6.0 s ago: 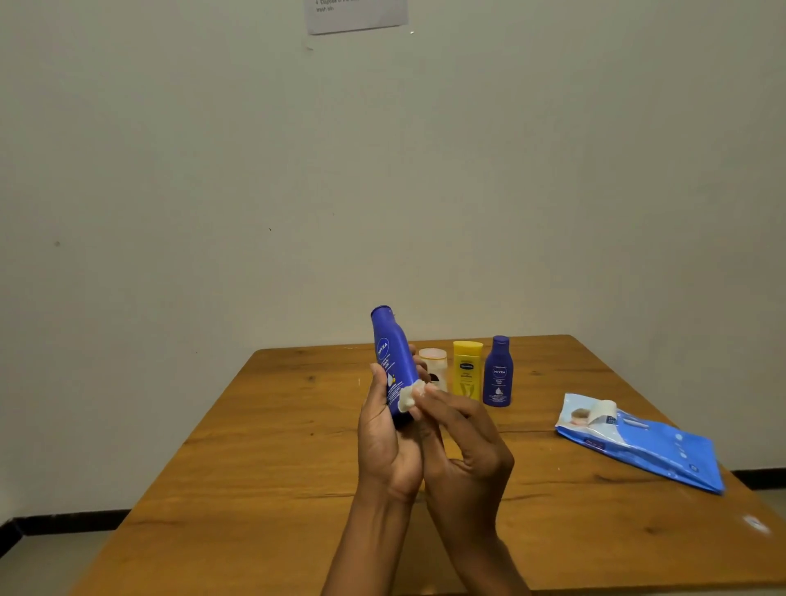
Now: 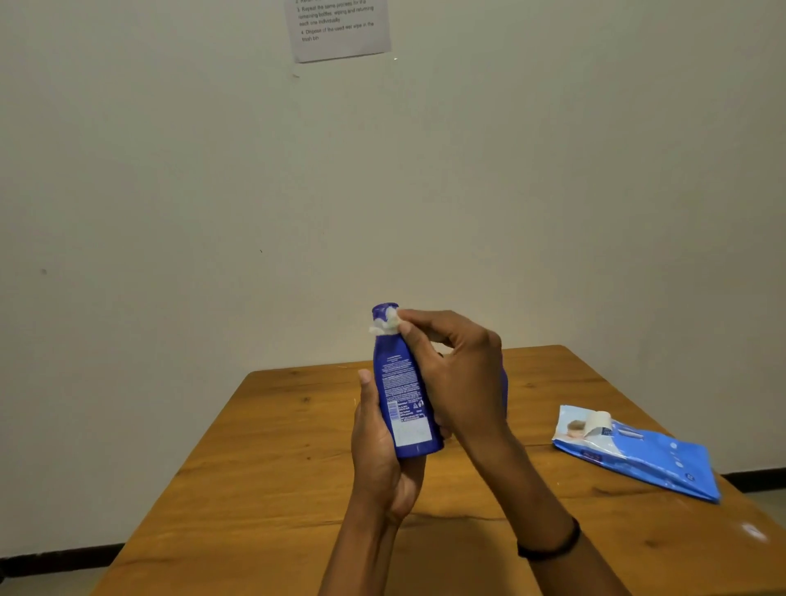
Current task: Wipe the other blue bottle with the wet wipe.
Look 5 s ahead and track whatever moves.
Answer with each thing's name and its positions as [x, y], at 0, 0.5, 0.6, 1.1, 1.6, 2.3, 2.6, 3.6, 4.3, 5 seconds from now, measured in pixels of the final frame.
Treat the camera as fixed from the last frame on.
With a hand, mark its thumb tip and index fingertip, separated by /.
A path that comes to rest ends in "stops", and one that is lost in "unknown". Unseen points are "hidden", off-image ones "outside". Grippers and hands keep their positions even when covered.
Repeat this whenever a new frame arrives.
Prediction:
blue Nivea lotion bottle: hidden hidden hidden [412, 396] [409, 406] [407, 408] [407, 404] [374, 385] [378, 386] [375, 396]
white wet wipe: [388, 323] [405, 312] [409, 310] [412, 319] [405, 341] [394, 350] [404, 347] [414, 411] [399, 403] [397, 417]

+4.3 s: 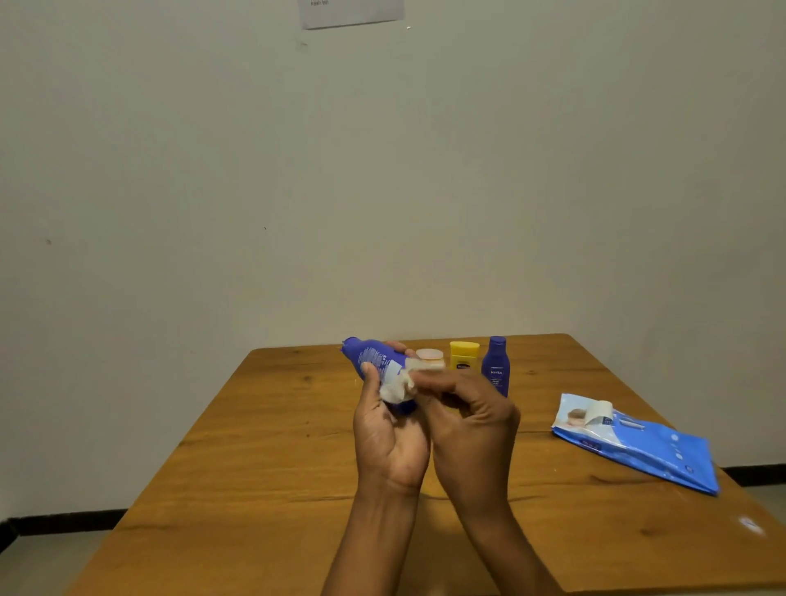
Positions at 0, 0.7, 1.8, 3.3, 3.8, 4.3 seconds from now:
blue Nivea lotion bottle: [378, 366] [375, 375] [386, 373] [398, 373] stops
white wet wipe: [399, 383] [397, 397] [425, 417] [413, 399] [412, 399] [416, 409]
left hand: [373, 361]/[403, 343] [371, 373]/[398, 356] [402, 406]/[375, 376] [394, 396]/[381, 375] [393, 394]/[381, 374] [391, 407]/[377, 385]
right hand: [411, 386]/[417, 368] [402, 403]/[405, 387] [407, 415]/[421, 390] [404, 397]/[413, 388] [405, 396]/[413, 387] [406, 405]/[413, 401]

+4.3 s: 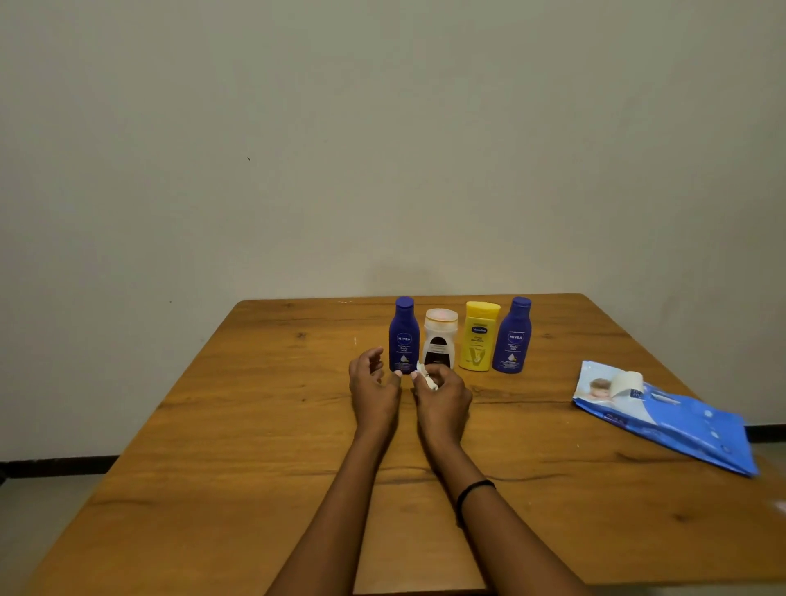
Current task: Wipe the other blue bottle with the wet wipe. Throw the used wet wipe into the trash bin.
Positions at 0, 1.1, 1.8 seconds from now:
white wet wipe: [426, 376] [312, 508] outside
left hand: [397, 373]/[381, 348] [306, 511]/[311, 496] outside
right hand: [415, 372]/[422, 368] [318, 515]/[312, 489] outside

